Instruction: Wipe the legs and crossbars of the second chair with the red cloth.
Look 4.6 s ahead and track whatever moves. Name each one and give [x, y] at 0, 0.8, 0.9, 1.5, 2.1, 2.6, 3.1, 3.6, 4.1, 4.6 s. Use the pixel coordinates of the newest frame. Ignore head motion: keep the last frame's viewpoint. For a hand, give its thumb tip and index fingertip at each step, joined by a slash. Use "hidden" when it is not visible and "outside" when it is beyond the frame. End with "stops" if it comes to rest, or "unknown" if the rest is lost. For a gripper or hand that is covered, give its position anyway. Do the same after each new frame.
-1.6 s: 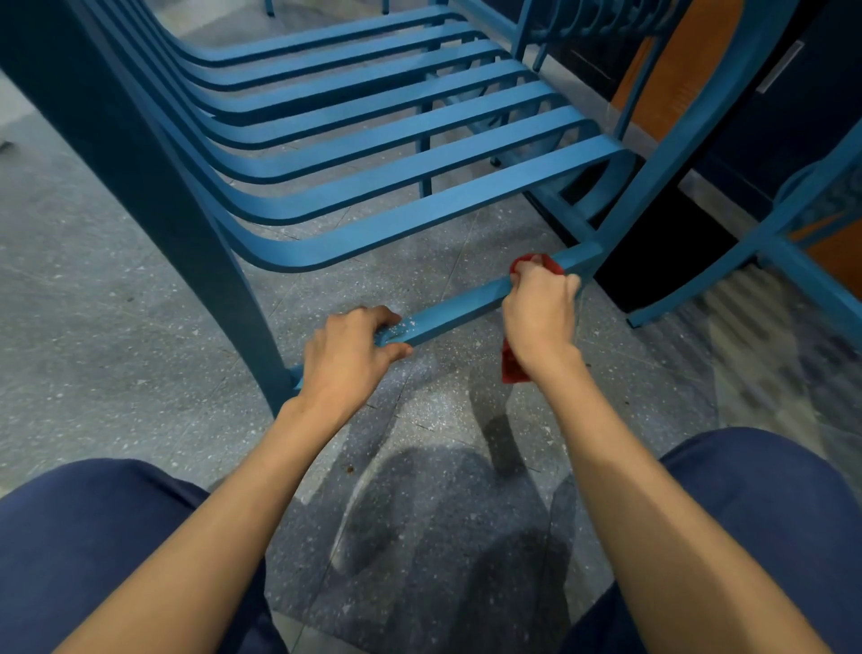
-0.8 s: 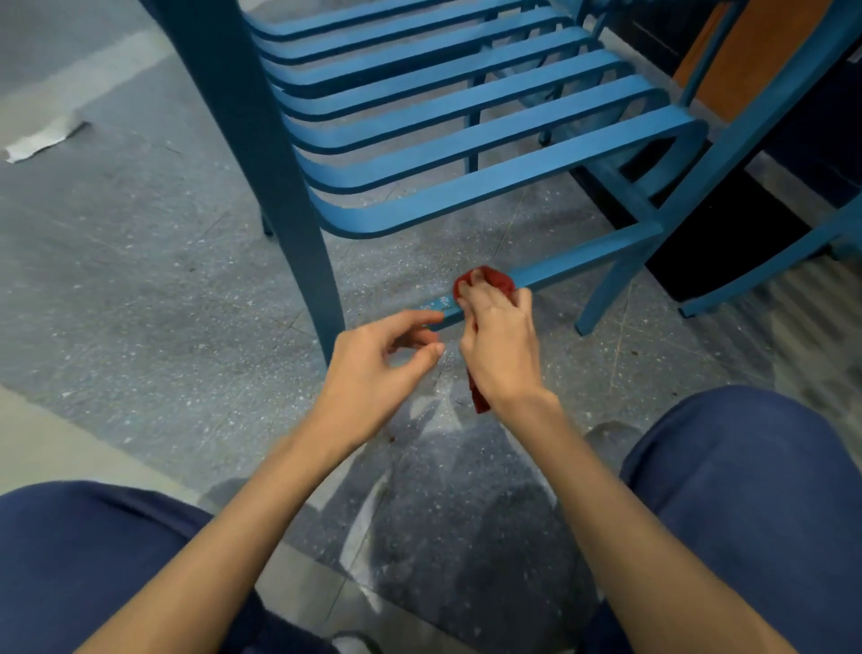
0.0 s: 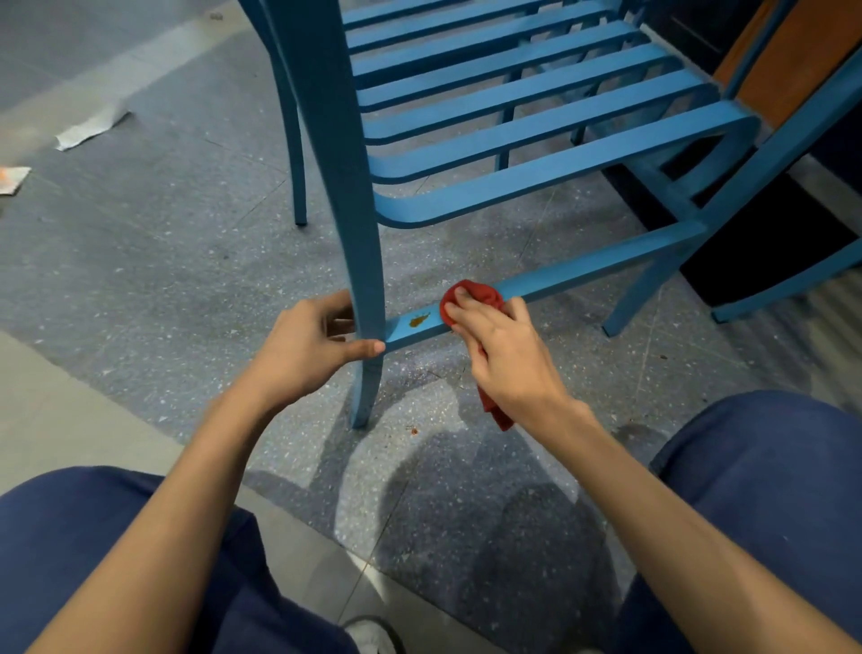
red cloth: [474, 310] [504, 313] [505, 321] [473, 339] [487, 311] [505, 312] [467, 321] [487, 326] [558, 319] [659, 311]
left hand: [385, 348]/[382, 309] [381, 347]/[382, 314] [380, 345]/[381, 315] [380, 348]/[381, 317] [377, 349]/[379, 316] [379, 347]/[378, 314] [407, 397]/[368, 376] [453, 331]/[466, 345] [581, 243]/[568, 237] [584, 274]/[588, 248]
right hand: [459, 327]/[446, 298] [491, 306]/[478, 278] [494, 288]/[482, 281] [466, 296]/[454, 286] [476, 327]/[469, 271] [502, 327]/[481, 276] [466, 351]/[435, 297] [474, 342]/[454, 292] [572, 303]/[558, 264] [714, 275]/[716, 263]

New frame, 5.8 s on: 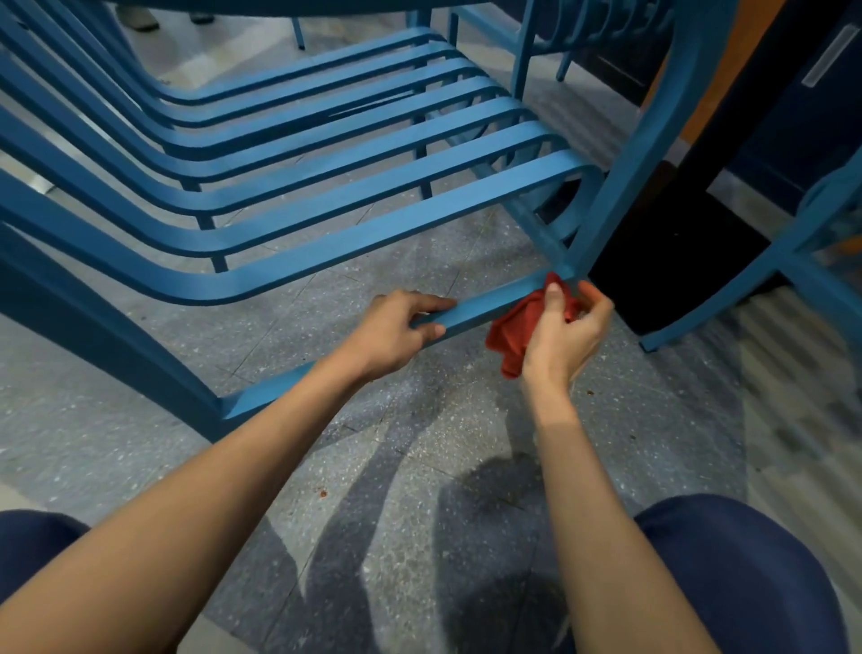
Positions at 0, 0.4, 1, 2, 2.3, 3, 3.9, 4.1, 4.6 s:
red cloth: [525, 328] [421, 377] [361, 400] [392, 379] [300, 423] [243, 450] [242, 451] [270, 496] [201, 536]
left hand: [441, 326]/[453, 297] [411, 338]/[416, 310] [331, 375]/[336, 343] [322, 374]/[334, 338] [266, 425]/[295, 382] [187, 428]/[199, 392] [182, 428]/[198, 391] [174, 456]/[189, 452] [197, 521]/[193, 507]
right hand: [555, 285]/[569, 284] [446, 341]/[452, 340] [396, 363]/[401, 361] [419, 345]/[419, 343] [318, 393]/[318, 394] [268, 414]/[262, 421] [243, 421]/[234, 425] [276, 429]/[267, 441] [231, 453]/[217, 463]

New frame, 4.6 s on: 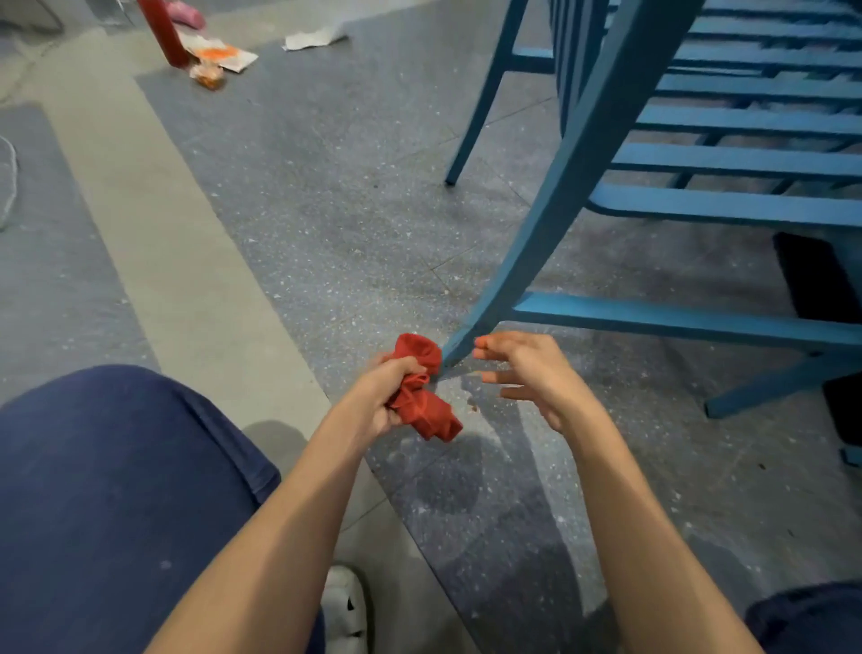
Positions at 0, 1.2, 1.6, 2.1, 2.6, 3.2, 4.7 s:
red cloth: [422, 388] [425, 381] [427, 371] [426, 372] [430, 368] [443, 364] [442, 370]
left hand: [425, 375]/[423, 362] [422, 382]/[429, 364] [423, 355]/[438, 363] [423, 358]/[434, 363] [423, 356]/[436, 358] [436, 344]/[445, 339] [442, 349]/[452, 346]
right hand: [490, 338]/[473, 340] [470, 367]/[472, 323] [468, 358]/[468, 325] [472, 348]/[468, 328] [473, 342]/[467, 332] [472, 344]/[469, 330] [478, 352]/[471, 335]

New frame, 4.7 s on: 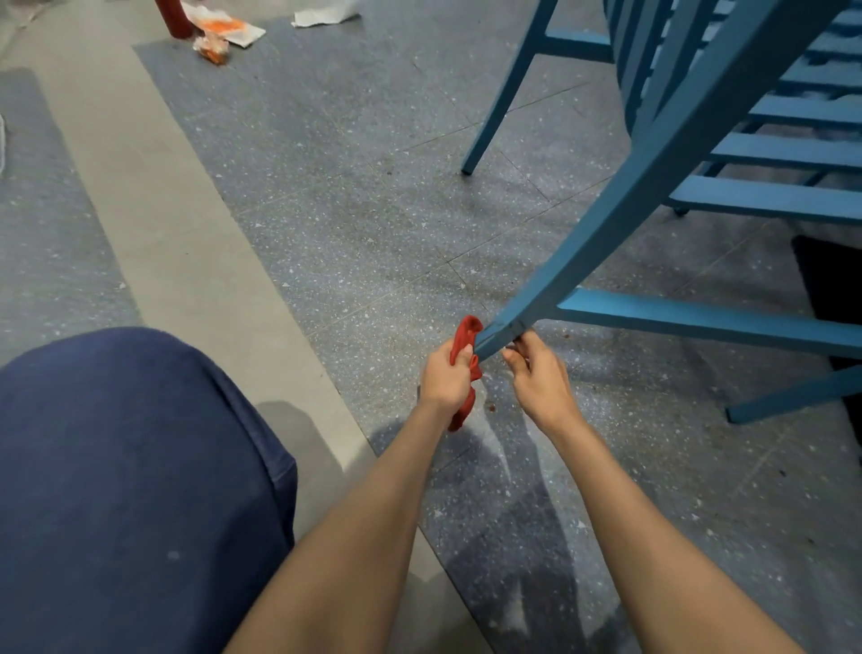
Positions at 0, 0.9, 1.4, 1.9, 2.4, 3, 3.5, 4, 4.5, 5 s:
red cloth: [466, 368] [490, 355] [492, 354] [481, 370] [514, 309] [521, 302] [536, 288] [523, 304] [504, 324] [475, 428]
left hand: [467, 346]/[476, 343] [488, 342]/[496, 302] [496, 335]/[508, 307] [481, 364]/[487, 315] [499, 332]/[523, 264] [510, 322]/[539, 253] [523, 314]/[545, 243] [511, 327]/[540, 258] [491, 352]/[513, 282] [482, 405]/[486, 388]
right hand: [507, 351]/[499, 332] [522, 372]/[506, 321] [521, 364]/[520, 310] [534, 372]/[524, 312] [539, 378]/[522, 313] [538, 378]/[521, 313] [535, 371]/[517, 316] [537, 377]/[521, 312] [536, 375]/[517, 310] [519, 377]/[515, 351]

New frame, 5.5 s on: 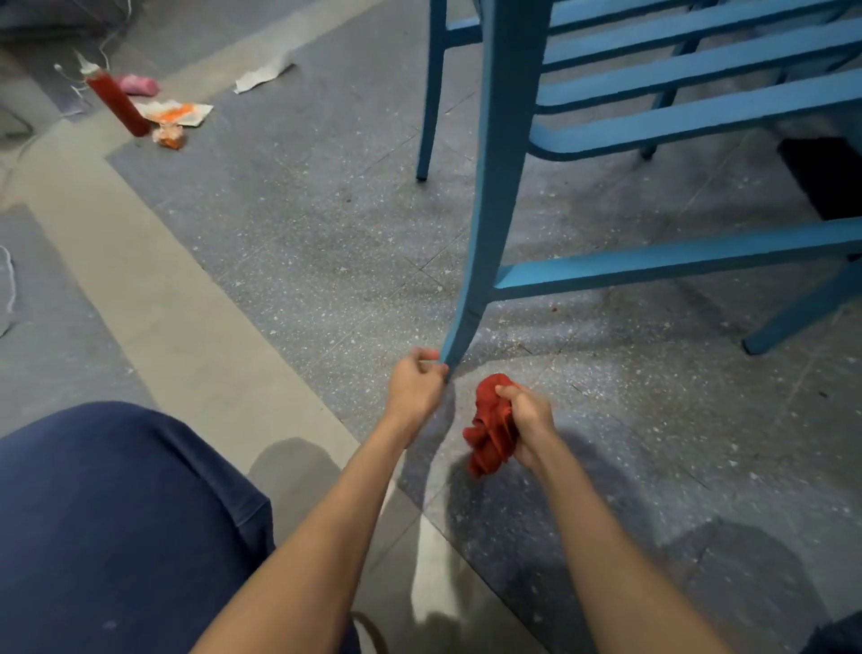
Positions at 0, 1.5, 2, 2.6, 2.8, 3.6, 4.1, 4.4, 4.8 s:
red cloth: [492, 423] [449, 409] [464, 383] [479, 360] [474, 369] [478, 367] [491, 337] [482, 345] [475, 348]
left hand: [442, 367]/[443, 356] [458, 321]/[474, 305] [456, 310]/[480, 312] [459, 304]/[476, 309] stops
right hand: [493, 394]/[488, 388] [464, 380]/[446, 370] [484, 351]/[473, 331] [496, 318]/[480, 303] [493, 331]/[475, 311] [493, 321]/[469, 301] [495, 316]/[498, 301] [487, 323]/[484, 320] [477, 329]/[474, 329]

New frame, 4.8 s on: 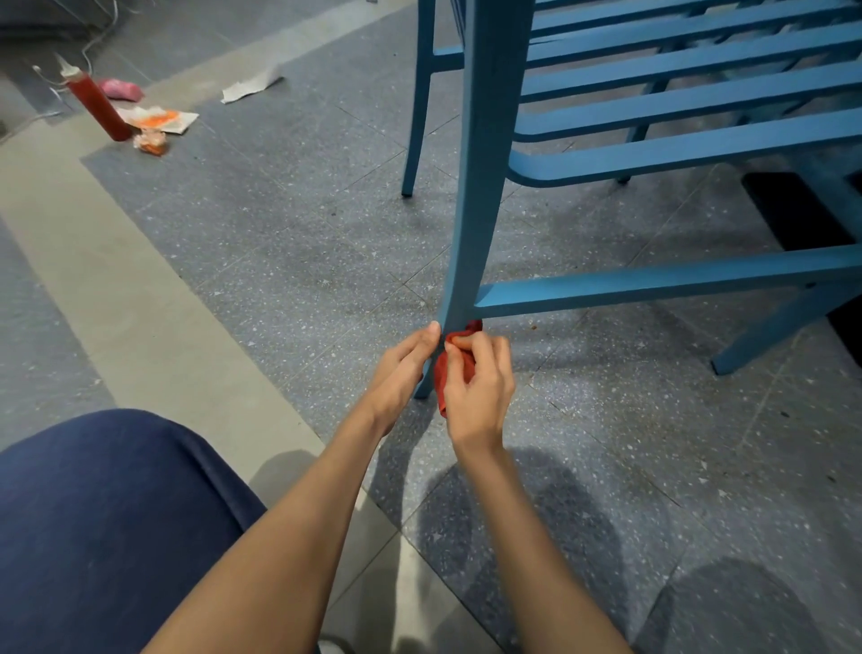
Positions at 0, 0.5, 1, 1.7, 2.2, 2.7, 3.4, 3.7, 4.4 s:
red cloth: [454, 365] [451, 368] [450, 372] [449, 365] [462, 422] [411, 439] [442, 407] [444, 407] [444, 398]
left hand: [444, 325]/[461, 330] [439, 324]/[462, 327] [419, 311]/[463, 326] [407, 318]/[450, 328] [393, 340]/[422, 352] [408, 410]/[416, 415] [428, 397]/[441, 383] [426, 394]/[441, 382] [422, 382]/[440, 371]
right hand: [457, 346]/[453, 346] [453, 351]/[450, 355] [451, 353]/[449, 359] [454, 333]/[455, 341] [473, 372]/[471, 382] [471, 393]/[460, 385] [465, 376]/[444, 348] [456, 363]/[437, 346] [471, 360]/[446, 340]

